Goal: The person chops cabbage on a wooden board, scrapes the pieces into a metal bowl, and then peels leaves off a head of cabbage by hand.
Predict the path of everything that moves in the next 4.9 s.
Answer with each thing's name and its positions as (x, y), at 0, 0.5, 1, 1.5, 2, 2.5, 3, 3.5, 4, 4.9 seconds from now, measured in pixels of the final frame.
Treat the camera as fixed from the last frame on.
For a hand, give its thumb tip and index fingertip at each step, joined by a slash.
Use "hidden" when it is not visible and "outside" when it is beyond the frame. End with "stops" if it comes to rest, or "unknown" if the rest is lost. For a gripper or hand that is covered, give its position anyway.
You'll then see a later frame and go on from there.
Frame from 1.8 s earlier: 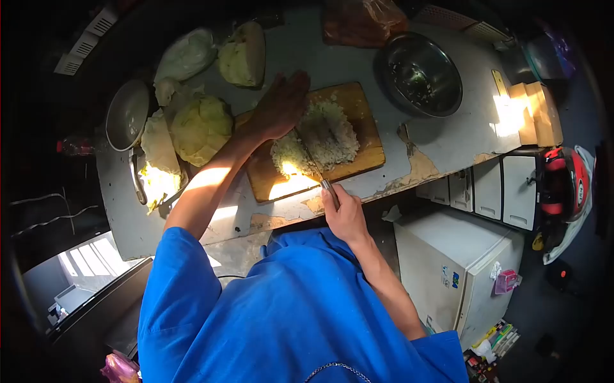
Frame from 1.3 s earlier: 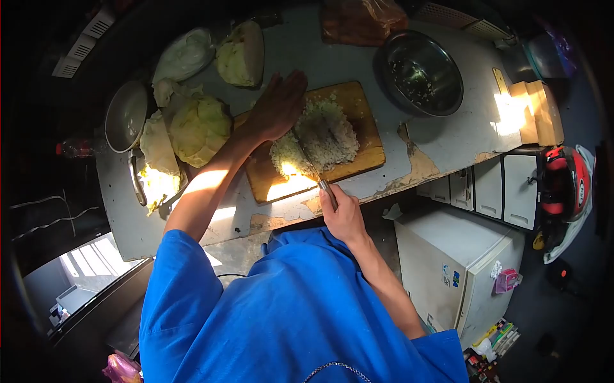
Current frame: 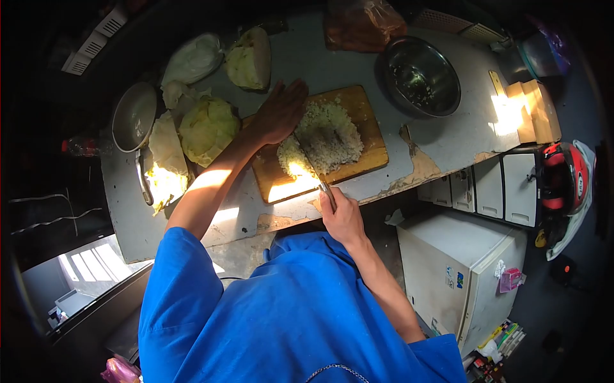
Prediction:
kitchen knife: (313, 169) (305, 169) (310, 159) (309, 161) (315, 158) (316, 159) (321, 156) (326, 155) (316, 159) (316, 160)
right hand: (323, 194)/(327, 199) (317, 193)/(325, 194) (320, 190)/(321, 204) (319, 192)/(320, 204) (325, 188)/(326, 199) (324, 189)/(325, 200) (330, 187)/(330, 199) (334, 186)/(332, 198) (325, 187)/(326, 197) (326, 189)/(329, 199)

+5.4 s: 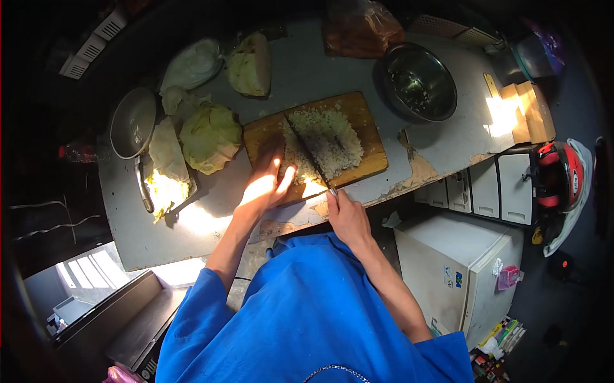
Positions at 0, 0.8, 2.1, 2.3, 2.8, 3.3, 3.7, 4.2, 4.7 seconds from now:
kitchen knife: (317, 167) (326, 166) (328, 165) (326, 166) (323, 166) (330, 165) (323, 169) (323, 175) (337, 170)
left hand: (295, 170)/(282, 140) (313, 169)/(315, 158) (314, 167)/(316, 162) (314, 167)/(315, 161) (315, 170)/(315, 163) (311, 168)/(313, 161) (315, 180)/(315, 173) (314, 178)/(315, 169) (320, 183)/(323, 167)
right hand: (329, 195)/(338, 204) (332, 196)/(332, 211) (335, 196)/(335, 209) (334, 197)/(333, 209) (332, 196)/(331, 207) (342, 193)/(341, 211) (334, 200)/(333, 213) (329, 206)/(329, 215) (351, 184)/(344, 207)

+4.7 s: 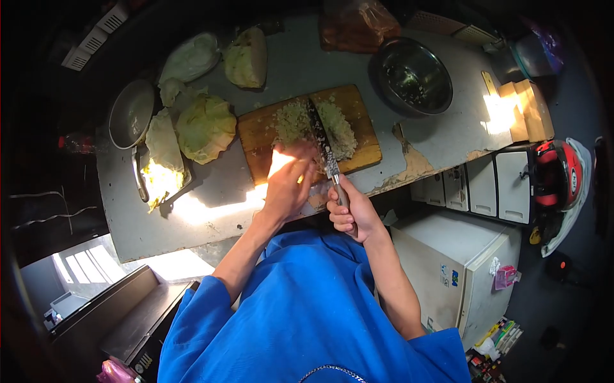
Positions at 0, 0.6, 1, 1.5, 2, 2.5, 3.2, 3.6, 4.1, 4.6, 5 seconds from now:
kitchen knife: (329, 159) (338, 173) (348, 171) (355, 164) (311, 163) (307, 164) (316, 156) (309, 156) (306, 157) (301, 161) (296, 160)
left hand: (312, 173)/(315, 156) (334, 190)/(350, 166) (339, 197)/(348, 173) (348, 182)/(345, 146) (292, 172)/(277, 149) (291, 172)/(280, 148) (291, 183)/(277, 154) (283, 170)/(272, 145) (295, 147)/(302, 126) (290, 152)/(296, 130) (284, 149)/(292, 128)
right hand: (342, 174)/(335, 197) (353, 196)/(347, 220) (363, 203)/(372, 204) (381, 199)/(390, 198) (335, 192)/(336, 205) (323, 188)/(329, 200) (330, 185)/(333, 199) (323, 185)/(325, 198) (318, 184)/(318, 195) (309, 188)/(312, 200) (307, 189)/(310, 200)

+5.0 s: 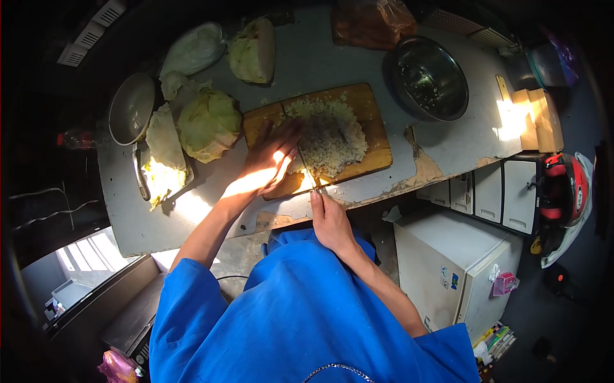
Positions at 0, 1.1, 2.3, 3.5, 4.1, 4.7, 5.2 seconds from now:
kitchen knife: (304, 163) (298, 164) (287, 167) (285, 167) (299, 168) (308, 166) (313, 164)
left hand: (291, 152)/(300, 129) (284, 153)/(293, 129) (273, 157)/(283, 130) (269, 156)/(279, 131) (286, 152)/(295, 130) unknown
right hand: (314, 194)/(317, 204) (306, 196)/(311, 206) (295, 199)/(300, 212) (293, 200)/(297, 213) (308, 193)/(311, 205) (315, 191)/(318, 204) (321, 189)/(322, 200)

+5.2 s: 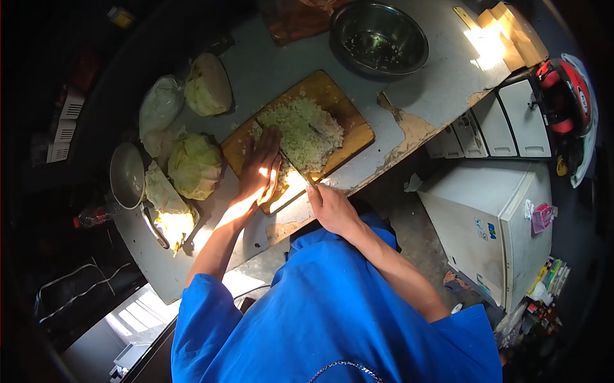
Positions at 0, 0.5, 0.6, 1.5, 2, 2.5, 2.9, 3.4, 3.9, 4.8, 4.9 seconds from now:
kitchen knife: (294, 167) (298, 166) (299, 165) (308, 156) (311, 157) (309, 159) (314, 164) (342, 162) (347, 152) (387, 138) (375, 144)
left hand: (277, 156)/(278, 132) (280, 154)/(281, 128) (280, 154)/(282, 129) (286, 148)/(289, 120) unknown
right hand: (308, 188)/(316, 197) (314, 184)/(321, 194) (314, 183)/(321, 193) (323, 175)/(331, 188) (327, 177)/(335, 189) (324, 176)/(334, 190) (340, 185)/(357, 180) (370, 178)/(388, 170) (385, 158)/(395, 184) (407, 150)/(411, 144) (401, 148)/(401, 141)

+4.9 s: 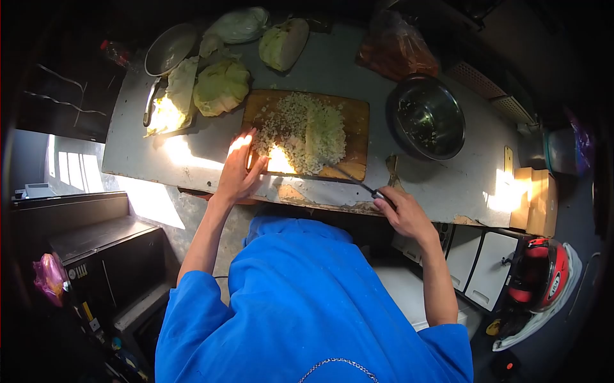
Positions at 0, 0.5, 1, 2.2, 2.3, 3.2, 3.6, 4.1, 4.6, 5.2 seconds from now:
kitchen knife: (360, 183) (342, 173) (315, 168) (358, 135) (356, 135) (344, 165) (351, 155) (376, 156) (385, 144) (390, 158)
wooden cutting board: (304, 135) (304, 135) (304, 135) (304, 135) (304, 135) (304, 135) (304, 135) (304, 135) (303, 137) (300, 152)
pile of chopped cabbage: (303, 133) (303, 133) (300, 130) (313, 130) (313, 132) (322, 131) (325, 135) (321, 131) (318, 133) (317, 148)
left hand: (265, 159)/(254, 130) (252, 168)/(247, 148) (247, 154)/(248, 146) (297, 107)/(304, 90) (296, 117)/(307, 99) (334, 141)/(324, 106) (315, 127)/(317, 105) (281, 111)/(284, 101) (250, 126)/(244, 124) (244, 132)/(246, 124)
right hand: (377, 200)/(381, 197) (361, 179)/(366, 177) (334, 179)/(343, 177) (374, 153)/(379, 145) (374, 155)/(378, 145) (348, 186)/(351, 183) (360, 191)/(368, 182) (373, 179)/(375, 183) (365, 173)/(369, 175) (365, 185)/(368, 188)

